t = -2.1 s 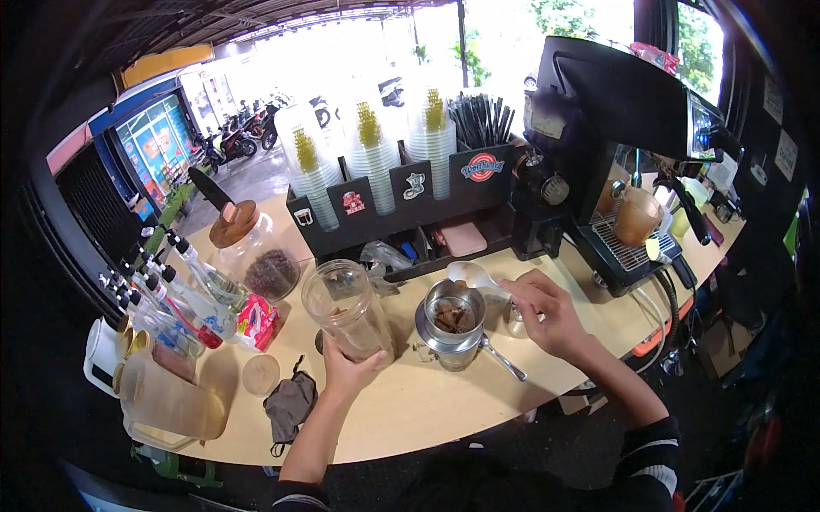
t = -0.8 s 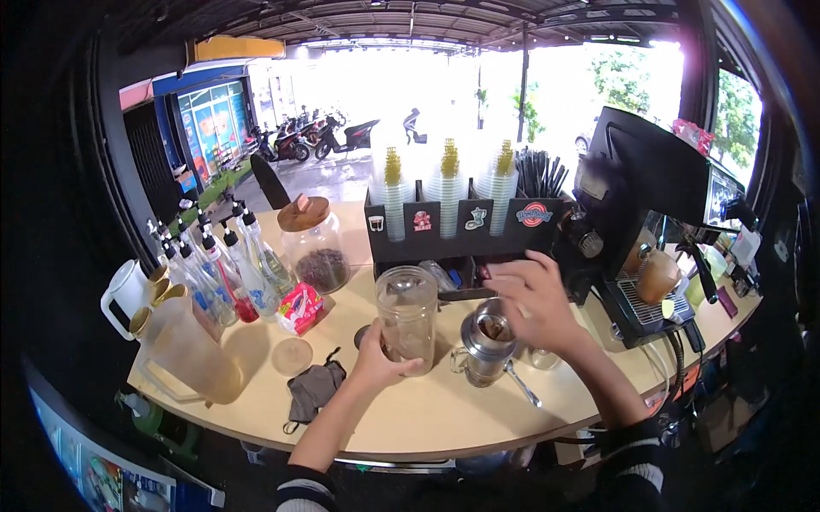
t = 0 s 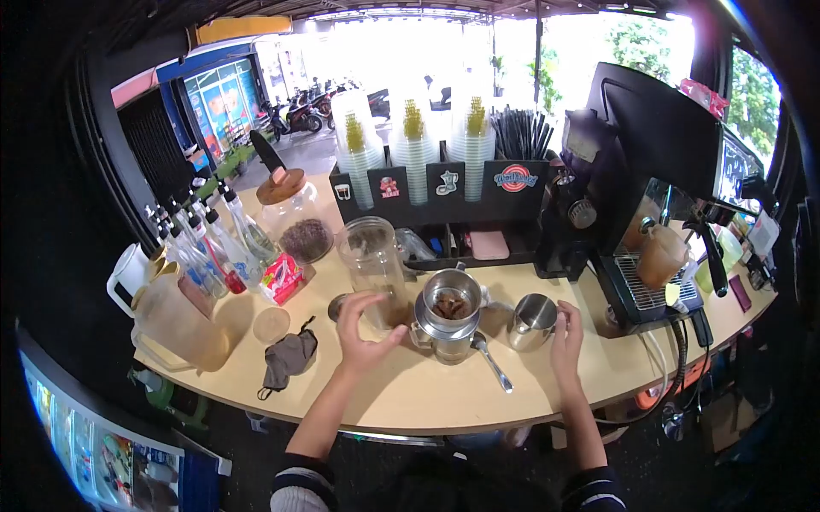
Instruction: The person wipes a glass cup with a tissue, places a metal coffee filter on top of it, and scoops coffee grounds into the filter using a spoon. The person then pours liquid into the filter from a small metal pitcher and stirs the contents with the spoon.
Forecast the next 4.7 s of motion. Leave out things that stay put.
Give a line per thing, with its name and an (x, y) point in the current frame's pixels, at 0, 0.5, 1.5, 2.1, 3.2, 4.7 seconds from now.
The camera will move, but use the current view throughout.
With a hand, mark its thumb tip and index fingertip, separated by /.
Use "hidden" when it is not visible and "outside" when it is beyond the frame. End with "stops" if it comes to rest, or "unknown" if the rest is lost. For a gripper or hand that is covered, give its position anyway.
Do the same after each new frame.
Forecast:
small metal pitcher: (532, 321) (532, 324) (543, 295) (495, 270) (467, 271) (492, 260)
left hand: (402, 323)/(369, 286) (461, 332)/(442, 278) (450, 337)/(437, 294) (451, 338)/(438, 295) unknown
right hand: (563, 314)/(561, 302) (559, 319)/(557, 317) (569, 280)/(580, 278) (505, 251)/(521, 243) (476, 253)/(491, 242) (512, 236)/(527, 233)

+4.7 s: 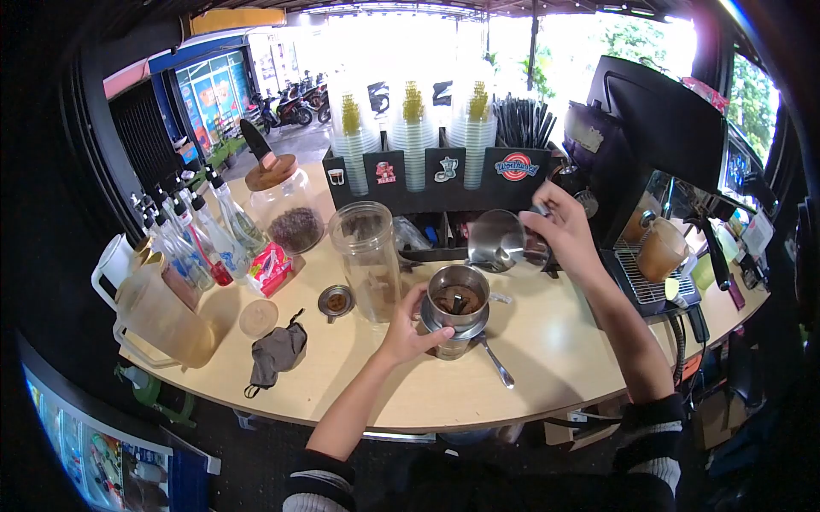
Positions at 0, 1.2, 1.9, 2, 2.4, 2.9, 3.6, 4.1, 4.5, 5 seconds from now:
metal coffee filter: (456, 301) (456, 300) (458, 298) (456, 298) (457, 299) (449, 286) stops
small metal pitcher: (505, 243) (562, 298) stops
metal spoon: (496, 362) (493, 352) (497, 296) (489, 295) (462, 289) (446, 291) (467, 287) (460, 289) (465, 284) (461, 278)
left hand: (454, 331)/(440, 284) (454, 330)/(440, 285) (475, 324)/(453, 275) (474, 324)/(452, 276) (474, 325)/(448, 276) (457, 318)/(454, 251) (455, 323)/(465, 255) (450, 322)/(469, 255) (453, 322)/(467, 254) (461, 321)/(463, 253)
right hand: (520, 222)/(535, 219) (497, 362)/(505, 353) (513, 299)/(508, 285) (494, 296)/(489, 279) (491, 298)/(486, 287) (487, 296)/(473, 285) (495, 303)/(497, 299) (491, 303)/(486, 293) (493, 301)/(484, 291) (490, 295)/(481, 284)

